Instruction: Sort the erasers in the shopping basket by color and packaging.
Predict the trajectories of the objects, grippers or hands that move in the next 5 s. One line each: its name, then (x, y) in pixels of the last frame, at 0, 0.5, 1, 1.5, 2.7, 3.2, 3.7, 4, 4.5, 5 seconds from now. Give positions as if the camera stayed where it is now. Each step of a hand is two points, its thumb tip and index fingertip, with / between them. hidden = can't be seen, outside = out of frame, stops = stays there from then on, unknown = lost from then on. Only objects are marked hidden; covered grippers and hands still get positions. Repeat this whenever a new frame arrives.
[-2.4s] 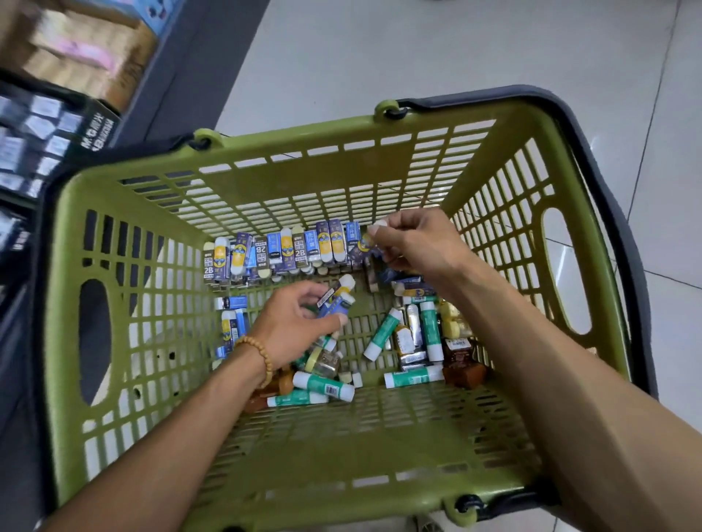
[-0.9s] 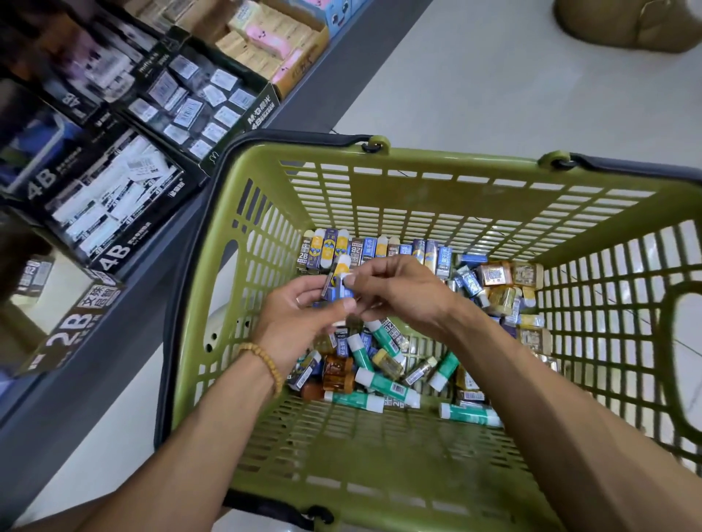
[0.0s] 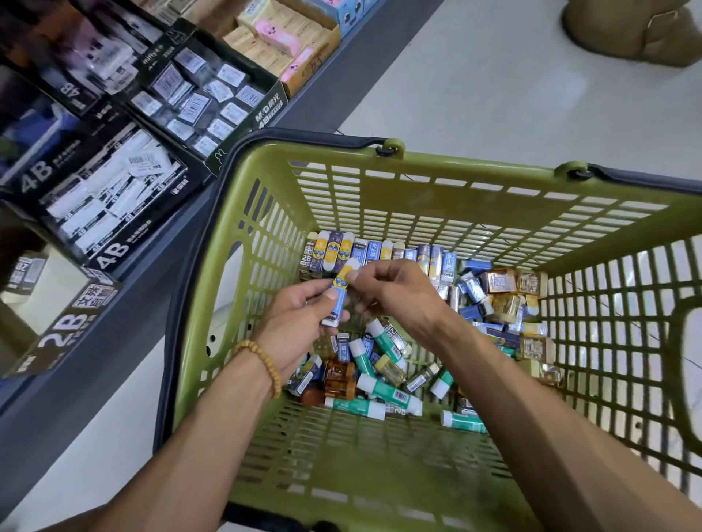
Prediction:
navy and yellow eraser: (342, 283) (371, 253) hidden hidden hidden hidden hidden hidden hidden hidden
small blue eraser: (331, 315) (338, 302) (409, 287) (701, 284) (677, 257) (676, 252) (677, 255) (676, 255) (676, 256) (613, 273)
left hand: (337, 295)/(343, 282) (343, 308)/(339, 293) (413, 312)/(405, 287) (522, 337)/(500, 284) (513, 343)/(494, 311) (525, 322)/(494, 271) (528, 350)/(503, 308) (537, 347)/(518, 314) (562, 340)/(551, 336) (496, 331)/(490, 331)
right hand: (346, 275)/(347, 291) (372, 243)/(377, 265) (415, 291)/(414, 302) outside (691, 238)/(683, 261) (688, 232)/(683, 254) (689, 233)/(687, 254) (689, 231)/(687, 253) (691, 230)/(688, 251) (625, 250)/(622, 280)

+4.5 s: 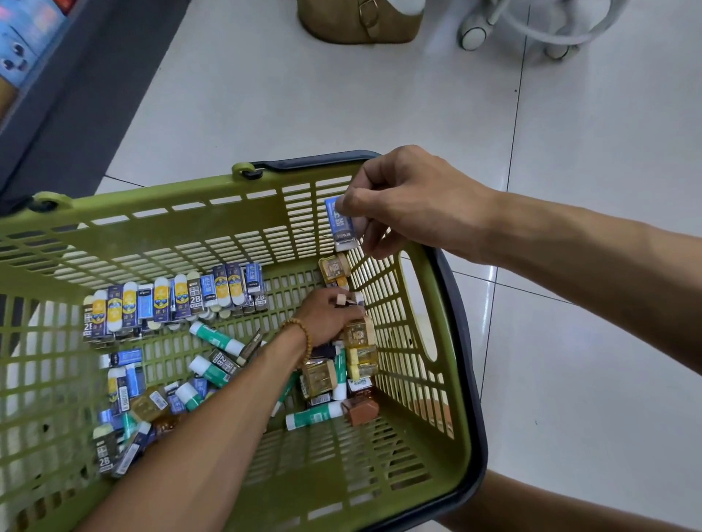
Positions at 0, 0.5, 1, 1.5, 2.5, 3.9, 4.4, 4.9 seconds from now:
small blue eraser: (339, 223) (294, 254) (165, 295) (178, 292) hidden hidden hidden hidden
navy and yellow eraser: hidden (296, 327) (142, 358) (146, 348) (210, 287) stops
yellow and navy eraser: hidden hidden hidden hidden (211, 330) (248, 276) stops
small blue eraser: hidden hidden hidden hidden (193, 320) (225, 322) (226, 309) (275, 264)
black 2B eraser: hidden (260, 319) (57, 386) (62, 374) (81, 349) (107, 338) (109, 327) (157, 326)
left hand: (367, 306)/(362, 305) (294, 325)/(294, 326) (114, 362)/(116, 358) (114, 347)/(111, 349) (143, 328)/(138, 325) (157, 334)/(155, 320) (152, 325)/(146, 317) (154, 322)/(163, 312)
right hand: (338, 199)/(345, 216) (293, 232)/(305, 257) (175, 287)/(180, 304) (178, 275)/(198, 296) (188, 278)/(202, 299) (189, 274)/(215, 284) (173, 287)/(177, 304) (230, 280)/(233, 288)

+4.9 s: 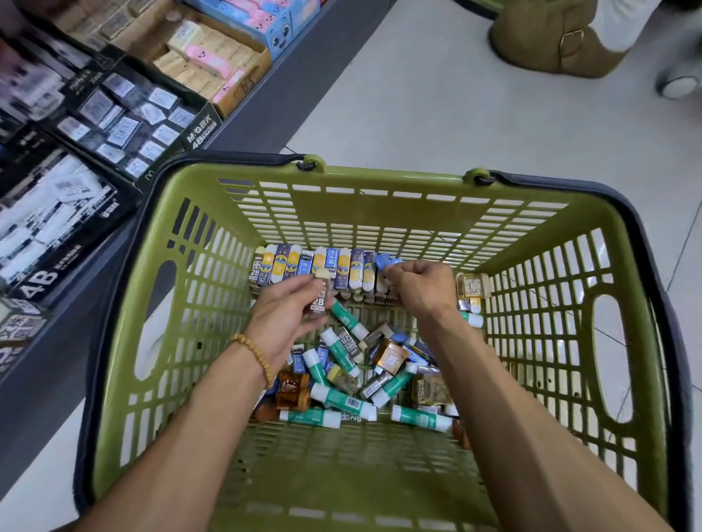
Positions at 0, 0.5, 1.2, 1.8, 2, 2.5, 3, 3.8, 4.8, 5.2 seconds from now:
black 2B eraser: (320, 292) (344, 287) (458, 264) (457, 262) (458, 263) (441, 277) (398, 268) (381, 270) stops
navy and yellow eraser: hidden hidden (412, 356) (421, 364) (419, 362) (399, 329) (348, 312) (369, 307) (409, 277) hidden
navy and yellow eraser: hidden hidden (422, 350) (427, 353) (420, 346) (385, 309) (328, 293) (347, 306) (387, 302) (409, 287)
brown square eraser: hidden hidden hidden hidden hidden (368, 362) (326, 361) (347, 353) (358, 363) (347, 351)
left hand: (322, 287)/(326, 281) (344, 290)/(335, 267) (424, 369)/(425, 318) (423, 371)/(432, 342) (419, 370)/(424, 345) (399, 345)/(378, 292) (350, 323)/(327, 284) (379, 318)/(363, 300) (391, 330)/(388, 308) (358, 330)/(372, 313)
right hand: (383, 270)/(385, 277) (363, 269)/(359, 289) (470, 273)/(465, 279) (469, 271)/(465, 278) (472, 273)/(467, 277) (453, 284)/(450, 292) (404, 280)/(402, 287) (380, 322)/(372, 321) (386, 312)/(392, 317) (412, 280)/(412, 295)

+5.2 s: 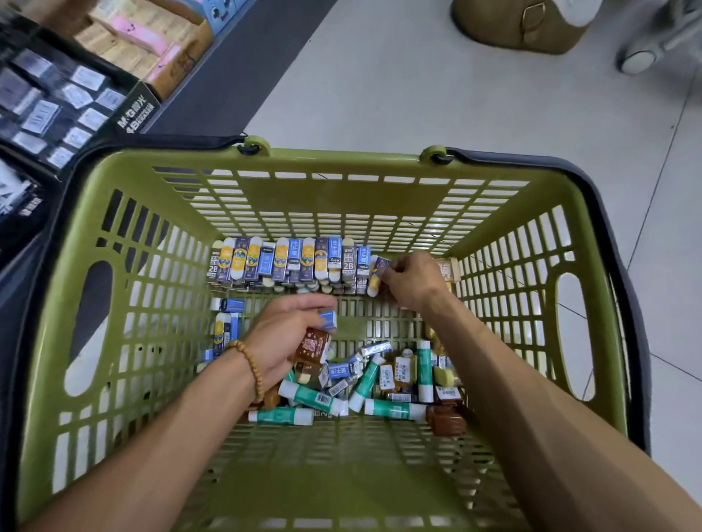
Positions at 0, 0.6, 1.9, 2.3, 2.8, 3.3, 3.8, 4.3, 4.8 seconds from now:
small blue eraser: (327, 319) (342, 305) (391, 277) (392, 278) (395, 276) (396, 275) (399, 272) (374, 267) (374, 265)
black 2B eraser: hidden hidden hidden hidden hidden hidden (347, 351) (349, 351) (361, 321)
black 2B eraser: hidden hidden hidden hidden hidden (352, 342) (343, 332) (331, 310) (327, 292)
brown square eraser: (313, 346) hidden (375, 312) stops
left hand: (325, 323)/(339, 305) (352, 321)/(343, 296) (357, 393)/(357, 324) (361, 395)/(367, 327) (367, 398)/(363, 335) (357, 386)/(363, 331) (366, 373)/(354, 311) (353, 342)/(351, 313) (360, 307)/(352, 298)
right hand: (380, 268)/(382, 283) (355, 302)/(355, 313) (403, 277)/(401, 281) (405, 275)/(402, 279) (407, 275)/(404, 279) (408, 274)/(404, 278) (412, 270)/(410, 278) (381, 271)/(384, 265) (361, 306)/(350, 301)

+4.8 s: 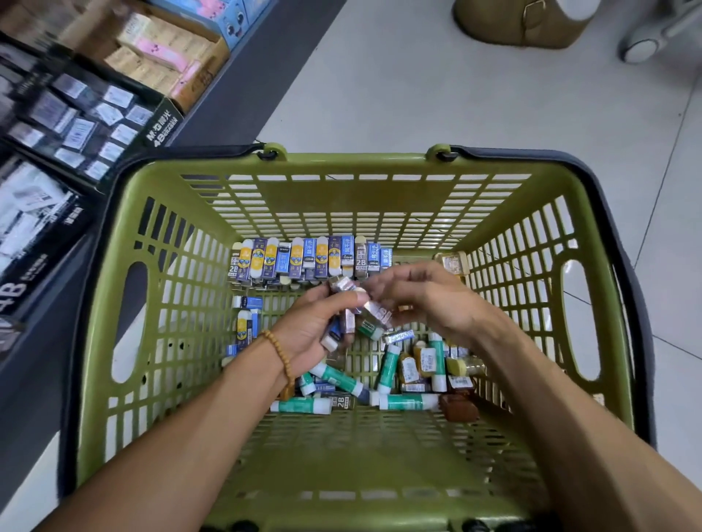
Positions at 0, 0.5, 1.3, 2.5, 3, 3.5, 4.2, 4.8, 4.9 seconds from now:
black 2B eraser: (375, 313) (418, 278) (398, 276) hidden hidden hidden hidden hidden hidden
small blue eraser: (332, 333) (362, 301) (358, 299) (397, 266) (396, 267) (396, 267) (396, 267) hidden hidden
black 2B eraser: (349, 321) (349, 318) (344, 317) (349, 315) (362, 307) (363, 298) (363, 290) (346, 294) (340, 292)
black 2B eraser: (342, 286) (335, 301) (328, 302) (331, 304) (343, 298) (343, 289) (344, 280) (326, 281) (320, 282)
yellow and navy eraser: hidden hidden hidden hidden hidden (438, 262) (441, 268) (405, 260) (400, 257)
left hand: (374, 300)/(366, 292) (373, 310)/(363, 310) (366, 305)/(356, 306) (356, 308)/(354, 309) (373, 300)/(365, 304) (370, 289)/(366, 289) (369, 284)/(371, 281) (351, 284)/(352, 283) (346, 286)/(346, 284)
right hand: (374, 299)/(364, 294) (415, 266)/(420, 274) (394, 282)/(402, 277) (405, 257)/(401, 267) (429, 268)/(448, 250) (423, 275)/(441, 252) (423, 275)/(446, 269) (393, 271)/(412, 265) (388, 268)/(402, 263)

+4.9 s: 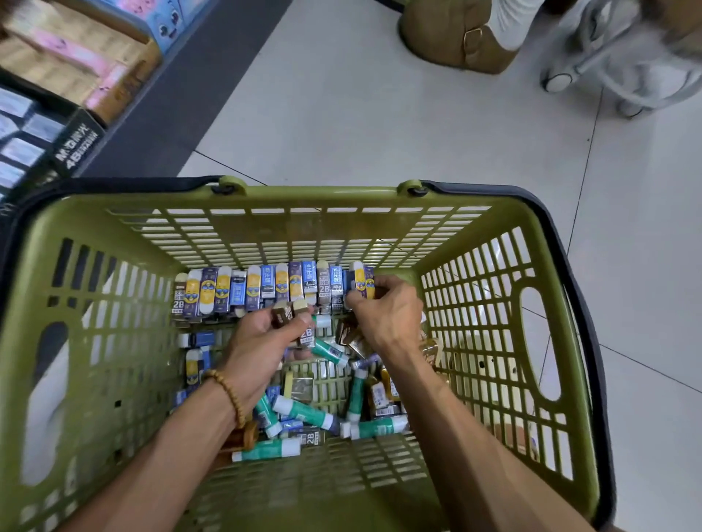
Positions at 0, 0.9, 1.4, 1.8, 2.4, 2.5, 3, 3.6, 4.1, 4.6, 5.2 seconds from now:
black 2B eraser: (305, 325) (325, 320) (368, 285) (360, 288) (355, 284) hidden hidden hidden hidden hidden hidden
black 2B eraser: (282, 315) (298, 316) (322, 337) (316, 331) (349, 314) (360, 290) (348, 286) (359, 288) stops
yellow and navy eraser: (363, 280) (340, 285) (340, 285) (340, 285) (340, 285) (340, 285) hidden hidden hidden hidden hidden
small blue eraser: hidden hidden (310, 362) (313, 358) (319, 352) (320, 351) (274, 362) (366, 332) (405, 282) stops
left hand: (312, 318)/(310, 314) (333, 330)/(326, 322) (337, 337)/(336, 334) (324, 340)/(318, 330) (342, 353)/(341, 330) (327, 368)/(338, 331) (280, 353)/(303, 328) (358, 329)/(355, 311) (374, 355)/(373, 316) (369, 366)/(367, 335) (396, 373)/(399, 366)
right hand: (352, 292)/(365, 285) (343, 295)/(340, 309) (374, 278)/(370, 284) (358, 277)/(362, 286) (356, 314)/(358, 325) (366, 293)/(367, 306) (349, 270)/(354, 290) (376, 320)/(374, 329) (422, 280)/(416, 286) stops

